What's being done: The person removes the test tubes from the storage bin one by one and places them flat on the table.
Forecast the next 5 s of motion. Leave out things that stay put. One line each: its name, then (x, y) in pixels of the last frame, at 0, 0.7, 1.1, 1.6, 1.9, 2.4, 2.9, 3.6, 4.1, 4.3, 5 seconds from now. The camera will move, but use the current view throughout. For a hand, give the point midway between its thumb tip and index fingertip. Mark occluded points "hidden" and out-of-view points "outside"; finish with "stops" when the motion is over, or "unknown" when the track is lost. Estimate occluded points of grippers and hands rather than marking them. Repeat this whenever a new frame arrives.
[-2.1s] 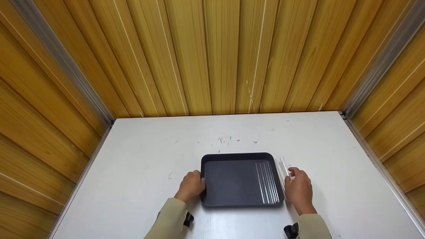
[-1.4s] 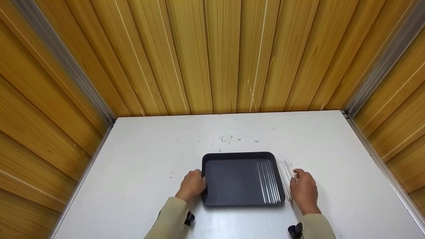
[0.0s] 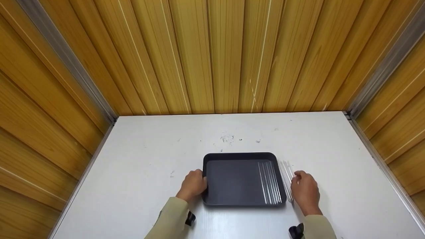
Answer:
right hand: (300, 178) (301, 177) (297, 176) (290, 175) (286, 175) (280, 174) (275, 176) (270, 178) (268, 180) stops

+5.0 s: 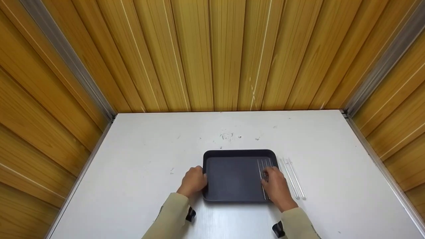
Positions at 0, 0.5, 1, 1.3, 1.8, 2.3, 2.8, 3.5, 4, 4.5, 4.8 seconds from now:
clear glass test tube: (263, 180) (262, 179) (260, 179) (259, 179) (260, 179) (263, 177) (266, 175) (271, 173) (277, 171) (282, 170) (285, 171)
right hand: (265, 178) (264, 178) (263, 177) (263, 179) (265, 177) (266, 174) (269, 172) (273, 169) (278, 167) (284, 167) (287, 167)

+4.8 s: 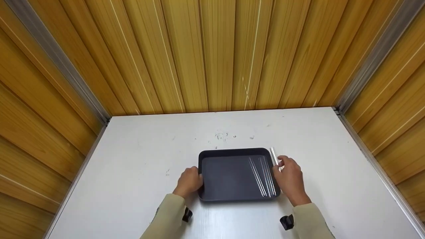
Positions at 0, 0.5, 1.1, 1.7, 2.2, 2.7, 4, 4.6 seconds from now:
clear glass test tube: (279, 168) (284, 168) (286, 170) (288, 172) (288, 172) (289, 174) stops
right hand: (281, 164) (286, 165) (288, 167) (290, 169) stops

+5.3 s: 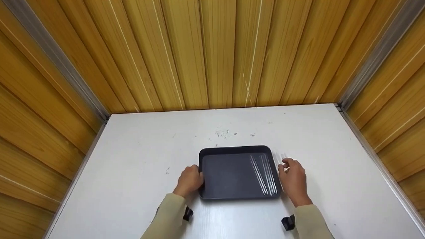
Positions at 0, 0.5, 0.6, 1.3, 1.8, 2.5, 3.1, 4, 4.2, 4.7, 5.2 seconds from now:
clear glass test tube: (258, 175) (258, 175) (258, 175) (258, 174) (258, 174) (255, 174) (256, 173) (260, 170) (261, 169) (268, 167) (273, 166)
right hand: (285, 165) (275, 163) (272, 164) (261, 169) (259, 171) (256, 173) (257, 171) (261, 168) (263, 167) (269, 164) (274, 163)

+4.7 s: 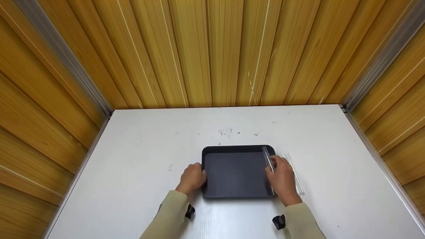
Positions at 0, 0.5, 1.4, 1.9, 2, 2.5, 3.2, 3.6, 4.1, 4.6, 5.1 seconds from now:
clear glass test tube: (271, 167) (277, 166) (283, 167) (286, 170) (287, 170) (290, 172) (293, 173) (294, 173) (297, 174) stops
right hand: (273, 164) (278, 163) (285, 165) (289, 168) (290, 169) (292, 171) (293, 170) (292, 170) (288, 168) (282, 168) (278, 167)

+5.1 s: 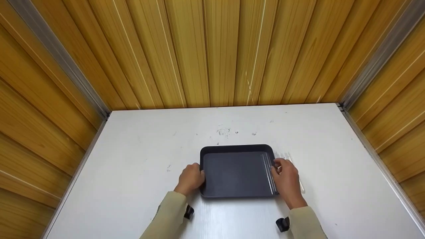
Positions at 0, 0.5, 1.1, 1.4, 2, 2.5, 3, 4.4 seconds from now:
clear glass test tube: (270, 173) (270, 173) (269, 173) (266, 172) (263, 172) (266, 170) (269, 167) (286, 167)
right hand: (276, 167) (268, 170) (268, 173) (266, 172) (265, 172) (267, 168) (271, 165) (289, 166)

